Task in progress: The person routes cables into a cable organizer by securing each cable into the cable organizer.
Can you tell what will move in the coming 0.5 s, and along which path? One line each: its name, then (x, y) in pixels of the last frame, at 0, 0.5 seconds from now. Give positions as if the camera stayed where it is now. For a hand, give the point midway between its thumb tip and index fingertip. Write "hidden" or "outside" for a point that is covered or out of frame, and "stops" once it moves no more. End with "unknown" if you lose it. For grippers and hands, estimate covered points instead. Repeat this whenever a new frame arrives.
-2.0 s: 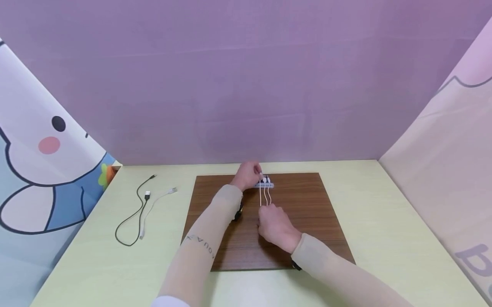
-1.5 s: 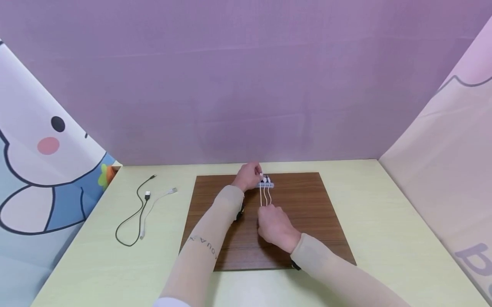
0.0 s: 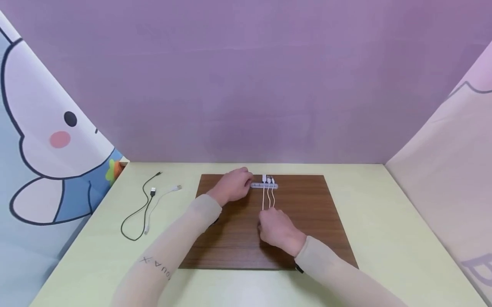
left hand: (249, 183) (220, 186)

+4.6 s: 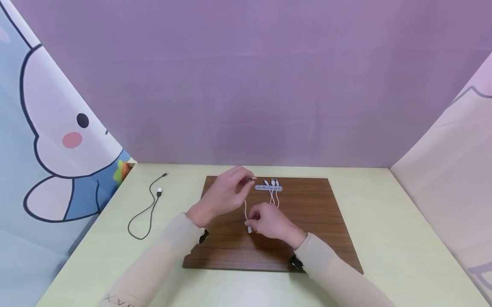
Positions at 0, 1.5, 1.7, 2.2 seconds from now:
white USB cable: (245, 206) (263, 195) stops
left hand: (252, 183) (261, 166) (261, 169) (263, 171)
right hand: (245, 225) (263, 222) (266, 223) (262, 225)

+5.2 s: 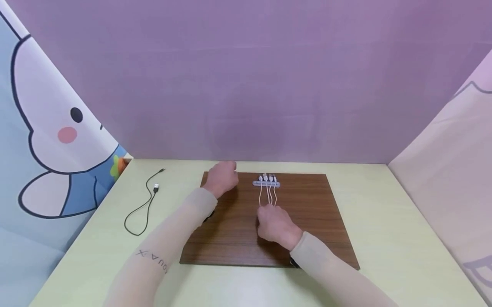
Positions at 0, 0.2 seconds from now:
left hand: (231, 176) (220, 175)

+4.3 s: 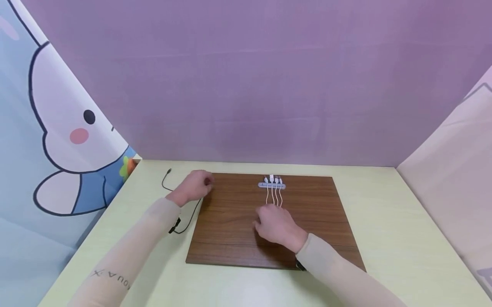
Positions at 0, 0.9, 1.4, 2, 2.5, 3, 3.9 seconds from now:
black USB cable: (186, 228) (214, 233) (227, 234) (234, 228) (240, 222) (244, 222) (247, 223)
left hand: (211, 185) (239, 183) (250, 175) (252, 167) (257, 165) (263, 171) (264, 174)
right hand: (255, 225) (237, 212) (235, 211) (242, 209) (249, 211) (255, 214) (262, 216)

